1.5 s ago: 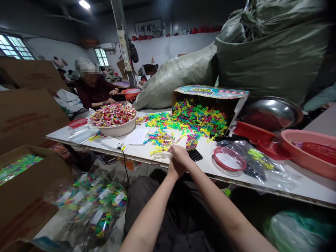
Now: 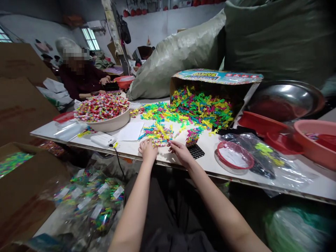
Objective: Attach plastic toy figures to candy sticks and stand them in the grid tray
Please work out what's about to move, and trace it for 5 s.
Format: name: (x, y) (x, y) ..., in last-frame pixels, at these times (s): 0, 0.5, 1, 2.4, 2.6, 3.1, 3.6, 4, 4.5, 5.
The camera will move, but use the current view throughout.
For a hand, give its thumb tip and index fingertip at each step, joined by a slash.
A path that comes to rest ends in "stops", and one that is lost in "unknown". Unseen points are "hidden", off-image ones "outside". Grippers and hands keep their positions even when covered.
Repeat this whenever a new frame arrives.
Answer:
candy stick with yellow toy figure: (165, 142) (192, 146) (207, 142) (208, 139) (208, 140) (208, 139) (208, 139) (208, 139) (207, 139) (213, 139)
candy stick with blue toy figure: hidden (148, 134) (149, 133) (178, 137) (178, 137) (182, 138) (185, 138) stops
left hand: (155, 145)/(153, 139) (153, 144)/(155, 144) (155, 148)/(153, 143) (185, 147)/(184, 145) stops
right hand: (170, 144)/(167, 142) (193, 156)/(193, 153) (199, 153)/(201, 150) (200, 149)/(201, 148) (200, 149)/(201, 148) (200, 150)/(201, 148) (200, 150)/(201, 148) (200, 150)/(200, 148) (199, 150)/(200, 148) (203, 147)/(204, 146)

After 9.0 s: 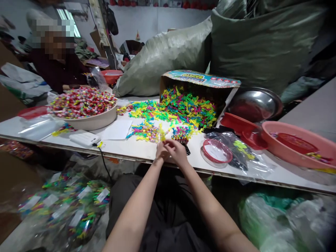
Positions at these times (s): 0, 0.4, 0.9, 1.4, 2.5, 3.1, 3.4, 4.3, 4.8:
black grid tray: (185, 148) (180, 150) (181, 151) (181, 152) (179, 152) (178, 152) (178, 152) (180, 154) (182, 154)
candy stick with yellow toy figure: (162, 135) (197, 136) (200, 144) (197, 141) (190, 137) (189, 138) (190, 139) hidden hidden
left hand: (176, 147)/(173, 145) (176, 148)/(173, 144) (177, 149)/(173, 145) (177, 150)/(173, 142) (177, 150)/(173, 142) (176, 150)/(173, 141) (172, 147)/(171, 138) (181, 148)/(180, 146) (181, 149)/(179, 148)
right hand: (165, 145)/(164, 142) (189, 145)/(190, 143) (191, 146)/(195, 146) (188, 146)/(191, 146) (185, 145)/(185, 147) (184, 145)/(186, 148) (186, 148)/(192, 143) (185, 149)/(184, 149) (184, 150)/(185, 149)

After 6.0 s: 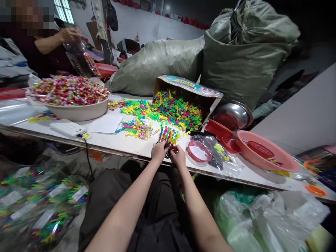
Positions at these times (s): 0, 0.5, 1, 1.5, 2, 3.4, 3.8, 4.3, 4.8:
left hand: (168, 147)/(167, 145) (169, 147)/(168, 145) (169, 146)/(167, 146) (169, 146)/(167, 146) (169, 147)/(167, 146) (166, 150)/(167, 146) (143, 178)/(147, 170) (145, 187)/(148, 179) (150, 182)/(153, 172)
right hand: (171, 149)/(171, 149) (171, 149)/(173, 149) (173, 143)/(172, 145) (172, 144)/(172, 145) (173, 148)/(175, 147) (173, 148)/(173, 148) (153, 146)/(152, 143) (141, 134)/(139, 135) (145, 137)/(145, 135)

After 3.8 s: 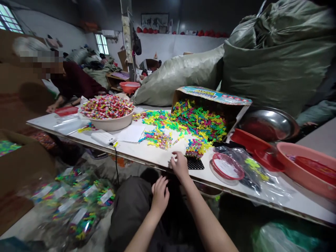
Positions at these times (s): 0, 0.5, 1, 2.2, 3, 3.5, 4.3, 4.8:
black grid tray: (195, 163) (195, 163) (195, 163) (195, 163) (189, 163) stops
candy stick with green toy figure: hidden hidden (167, 139) (218, 160) (200, 150) stops
left hand: (165, 191)/(169, 183) (166, 201)/(169, 193) (171, 197)/(174, 186) (187, 181)/(192, 172) stops
right hand: (175, 158)/(174, 154) (162, 144)/(159, 145) (168, 149)/(167, 146) (204, 161)/(208, 163) (196, 157)/(196, 159) (194, 156)/(195, 159) stops

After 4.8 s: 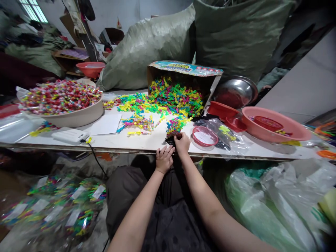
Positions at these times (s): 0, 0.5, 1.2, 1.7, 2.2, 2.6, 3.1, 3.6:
black grid tray: (171, 141) (174, 138) (177, 139) (177, 140) stops
left hand: (171, 156)/(175, 148) (168, 140)/(168, 137) (176, 134)/(174, 134) (175, 135)/(173, 136) stops
right hand: (176, 136)/(177, 135) (183, 137)/(183, 133) (179, 134)/(181, 135) (179, 135)/(181, 136) stops

